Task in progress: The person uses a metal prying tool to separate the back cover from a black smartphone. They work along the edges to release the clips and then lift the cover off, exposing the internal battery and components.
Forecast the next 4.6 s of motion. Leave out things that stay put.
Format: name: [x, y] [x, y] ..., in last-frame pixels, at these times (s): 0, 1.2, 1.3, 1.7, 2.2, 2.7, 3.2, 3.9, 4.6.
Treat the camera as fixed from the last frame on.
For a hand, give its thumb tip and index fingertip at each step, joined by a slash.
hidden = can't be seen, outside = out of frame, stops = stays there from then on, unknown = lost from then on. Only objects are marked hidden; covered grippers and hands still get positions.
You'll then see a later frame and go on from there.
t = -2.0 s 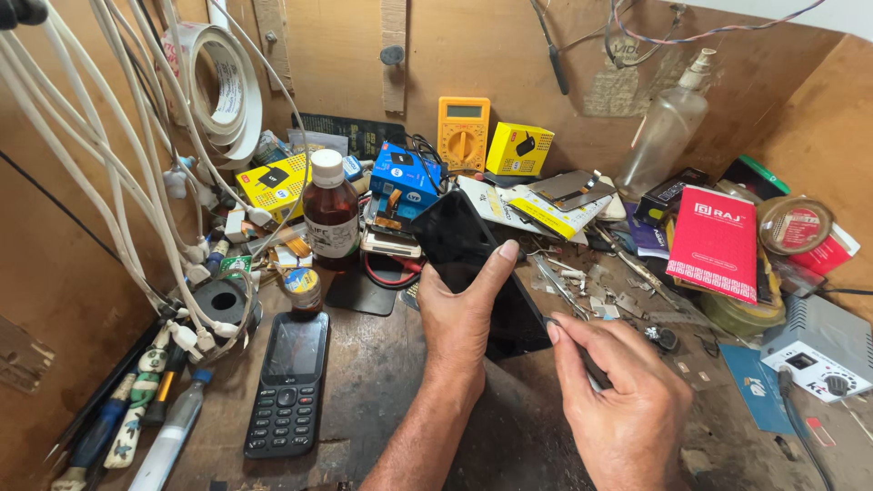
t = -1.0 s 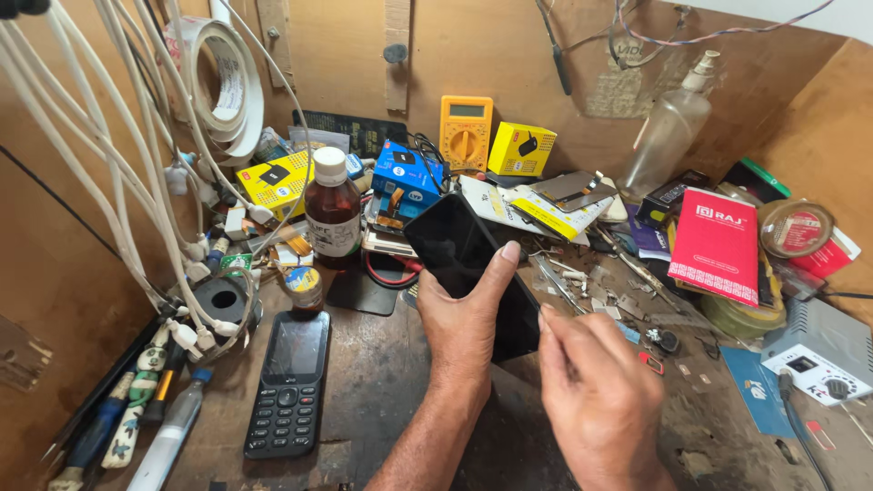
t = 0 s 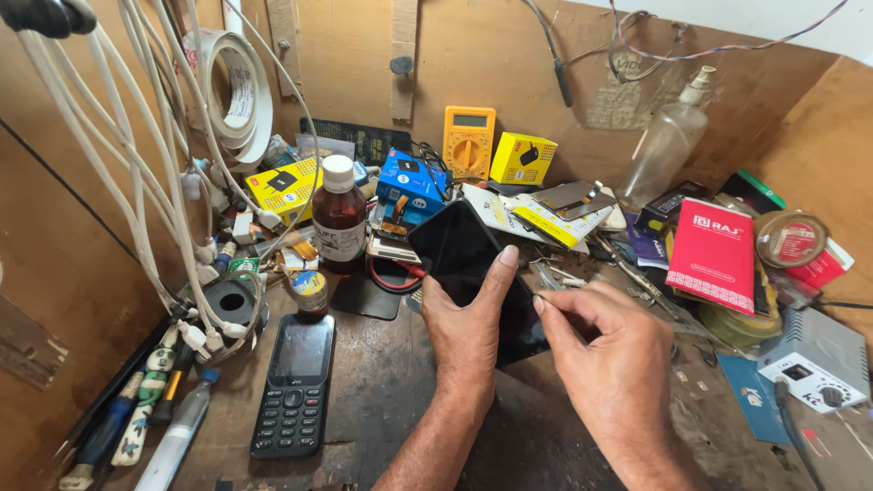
black smartphone: [482, 282] [493, 311] [491, 314] [491, 319] [502, 333] [490, 334] [533, 359] [531, 332] [508, 317]
metal prying tool: [573, 322] hidden hidden hidden hidden hidden [572, 274] [598, 331] [599, 305]
left hand: [510, 257]/[475, 259] [425, 213]/[443, 217] [429, 218]/[446, 225] [436, 232]/[446, 241] [447, 242]/[464, 271] [458, 246]/[467, 290] [466, 248]/[470, 302] [470, 233]/[473, 249] [501, 251]/[464, 236]
right hand: [544, 305]/[551, 297] [539, 312]/[543, 299] [538, 313]/[542, 303] [530, 314]/[536, 306] [514, 294]/[522, 286] [494, 287]/[495, 283] [558, 238]/[552, 248] [547, 346]/[574, 348] [568, 297]/[567, 285]

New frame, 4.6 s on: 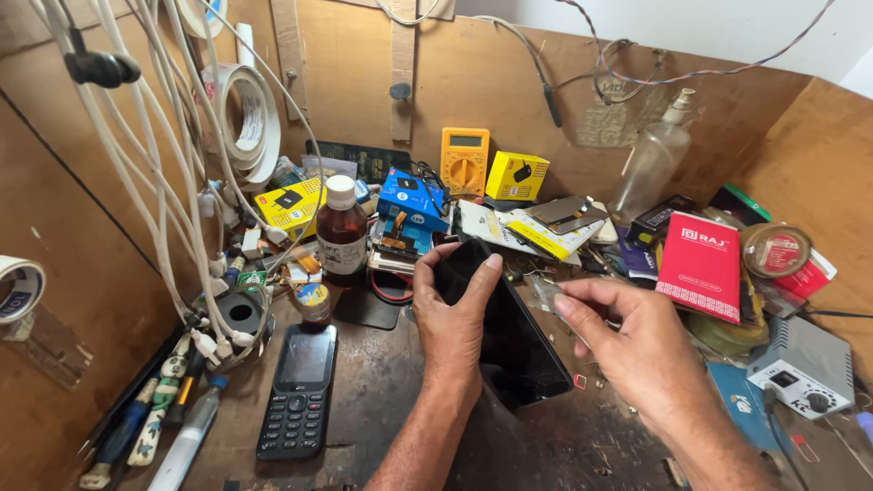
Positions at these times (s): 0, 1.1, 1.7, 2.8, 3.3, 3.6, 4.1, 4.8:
black smartphone: [502, 325] [488, 323] [490, 324] [524, 339] [536, 345] [540, 339] [516, 316] [514, 320]
metal prying tool: [589, 312] hidden hidden hidden hidden hidden [588, 326] [546, 273]
left hand: [494, 263]/[460, 250] [492, 262]/[449, 255] [487, 262]/[450, 258] [494, 294]/[473, 271] [506, 302]/[497, 268] [510, 297]/[499, 268] [497, 272]/[464, 254] [528, 284]/[457, 253]
right hand: [560, 305]/[559, 294] [519, 303]/[521, 287] [512, 289]/[517, 278] [533, 287]/[544, 282] [527, 260]/[533, 256] [544, 235]/[547, 233] [541, 331]/[552, 317] [540, 266]/[535, 253]

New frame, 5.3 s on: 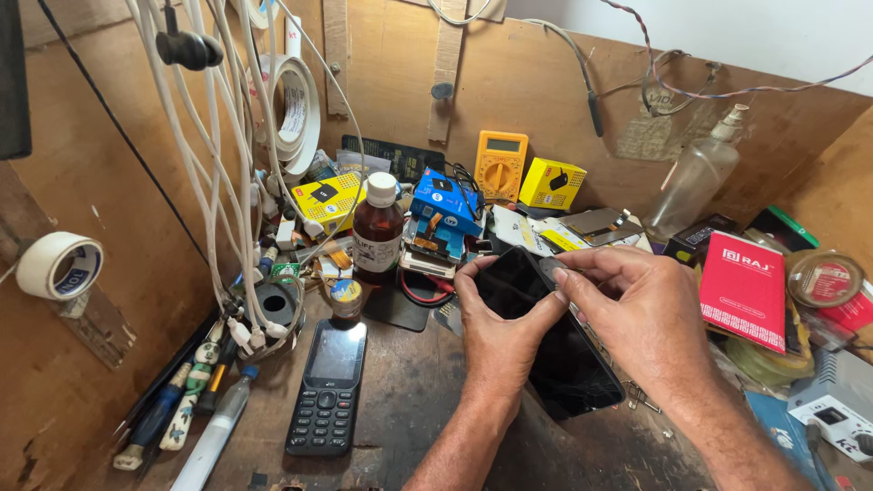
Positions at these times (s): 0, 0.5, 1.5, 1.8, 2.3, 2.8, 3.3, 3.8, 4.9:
black smartphone: [547, 333] [547, 334] [539, 335] [543, 335] [548, 336] [546, 336] [545, 323] [584, 303] [488, 290]
metal prying tool: [565, 286] [553, 280] hidden hidden hidden hidden [608, 290] [663, 285] [569, 381]
left hand: [566, 292]/[497, 262] [565, 292]/[494, 264] [560, 291]/[490, 266] [563, 295]/[491, 263] [568, 294]/[490, 262] [564, 295]/[492, 261] [556, 292]/[495, 244] [549, 278]/[539, 243] [472, 241]/[492, 260]
right hand: [563, 280]/[564, 262] [555, 281]/[561, 261] [537, 268]/[542, 258] [536, 264]/[540, 254] [533, 250]/[534, 248] [531, 243]/[531, 224] [556, 300]/[576, 276] [600, 304]/[607, 291] [553, 346]/[529, 340]

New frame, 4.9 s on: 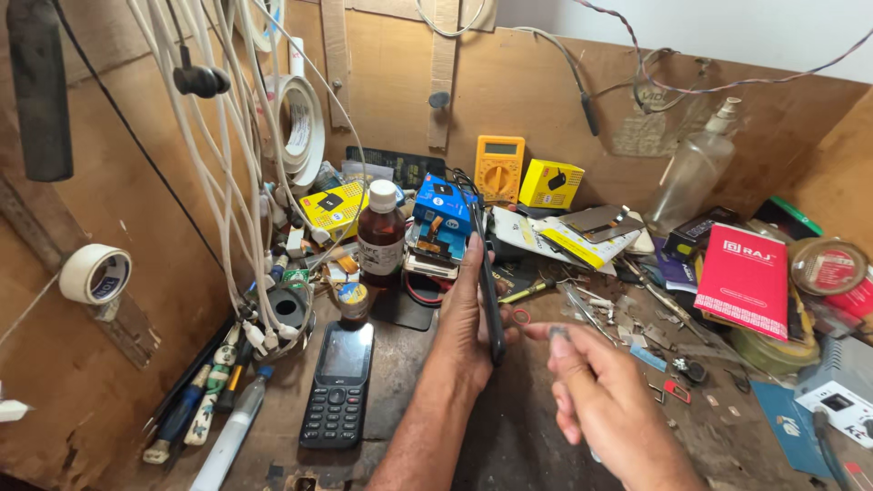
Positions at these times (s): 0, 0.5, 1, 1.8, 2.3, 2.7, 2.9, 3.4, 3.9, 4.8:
black smartphone: [488, 289] [486, 283] [484, 283] [490, 285] [492, 287] [492, 287] [491, 285] [490, 301] [496, 309] [491, 311]
metal prying tool: [570, 375] [548, 374] [533, 367] [529, 348] [545, 382] [534, 360] [532, 348] [541, 333] [517, 332] [523, 351]
left hand: [470, 242]/[493, 260] [462, 241]/[493, 252] [459, 243]/[493, 252] [464, 245]/[504, 270] [465, 244]/[507, 269] [469, 245]/[505, 270] [468, 243]/[502, 270] [483, 241]/[513, 269] [482, 248]/[538, 262] [479, 252]/[509, 278]
right hand: [553, 341]/[530, 337] [532, 343]/[514, 313] [515, 338]/[512, 319] [515, 341]/[519, 323] [521, 351]/[512, 341] [519, 353]/[518, 329] [523, 349]/[521, 327] [540, 331]/[535, 311] [509, 326]/[512, 297] [501, 336]/[504, 315]

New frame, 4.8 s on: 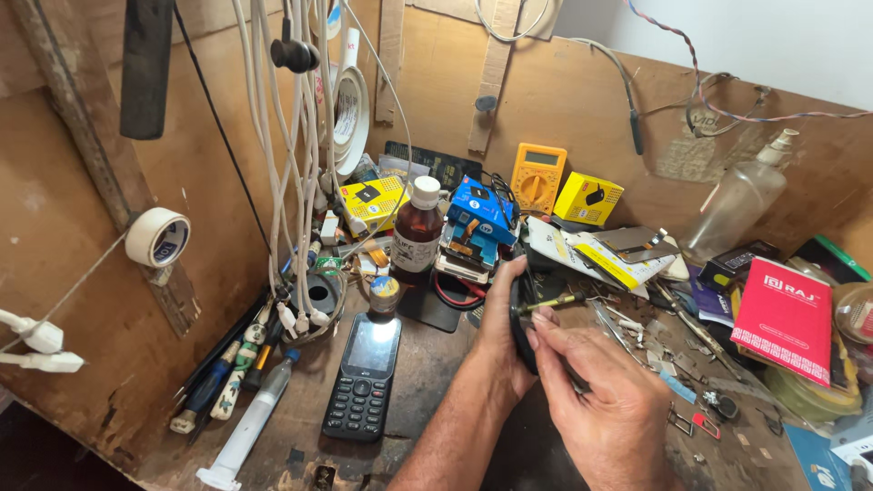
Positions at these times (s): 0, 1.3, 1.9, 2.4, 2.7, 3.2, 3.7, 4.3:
black smartphone: [522, 316] [533, 303] [547, 299] [550, 288] [551, 291] [543, 287] [542, 291] [546, 300]
metal prying tool: [562, 360] [578, 348] [593, 340] [605, 365] [600, 393] [572, 356] [594, 401] [603, 394]
left hand: [517, 255]/[544, 286] [504, 254]/[543, 289] [526, 250]/[547, 296] [536, 242]/[553, 297] [535, 243]/[551, 300] [528, 240]/[544, 300] [524, 243]/[544, 297] [528, 249]/[544, 307]
right hand: [540, 342]/[546, 322] [564, 312]/[559, 305] [576, 310]/[574, 311] [581, 332]/[576, 329] [577, 358]/[575, 356] [567, 361]/[565, 354] [574, 364]/[568, 363] [574, 351]/[570, 363]

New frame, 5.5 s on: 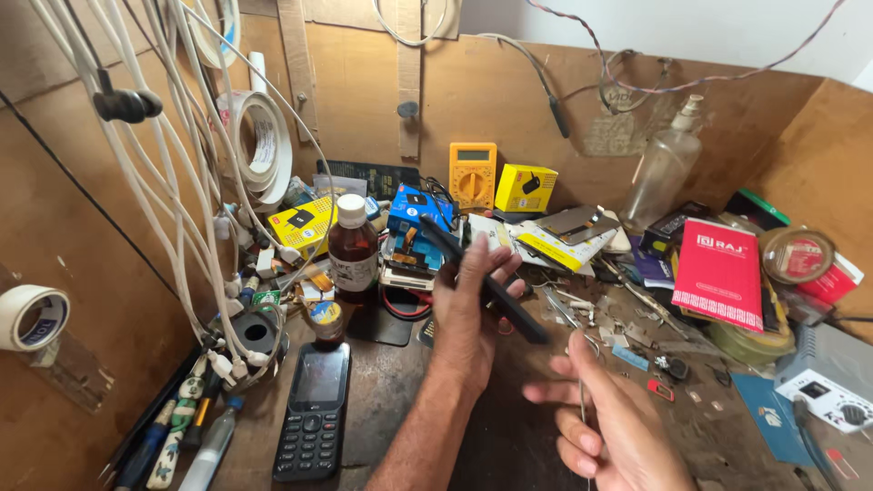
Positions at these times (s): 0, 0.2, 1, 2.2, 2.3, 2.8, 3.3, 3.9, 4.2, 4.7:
black smartphone: [484, 280] [508, 297] [564, 297] [477, 302] [477, 301] [487, 303] [491, 308] stops
metal prying tool: [584, 402] [597, 402] [647, 297] [577, 324] [597, 320] [613, 321] [578, 290] [549, 267] [549, 269] [542, 264]
left hand: [475, 247]/[484, 249] [529, 279]/[493, 254] [595, 357]/[540, 213] [520, 263]/[466, 221] [522, 262]/[462, 220] [525, 273]/[455, 218] [545, 290]/[476, 241] [544, 293]/[477, 222] [544, 291]/[475, 222] [546, 286]/[469, 224]
right hand: [589, 342]/[561, 374] [586, 331]/[577, 367] [590, 267]/[593, 258] [564, 326]/[574, 322] [572, 321]/[590, 324] [604, 290]/[577, 293] [571, 263]/[570, 248] [545, 261]/[548, 247] stops

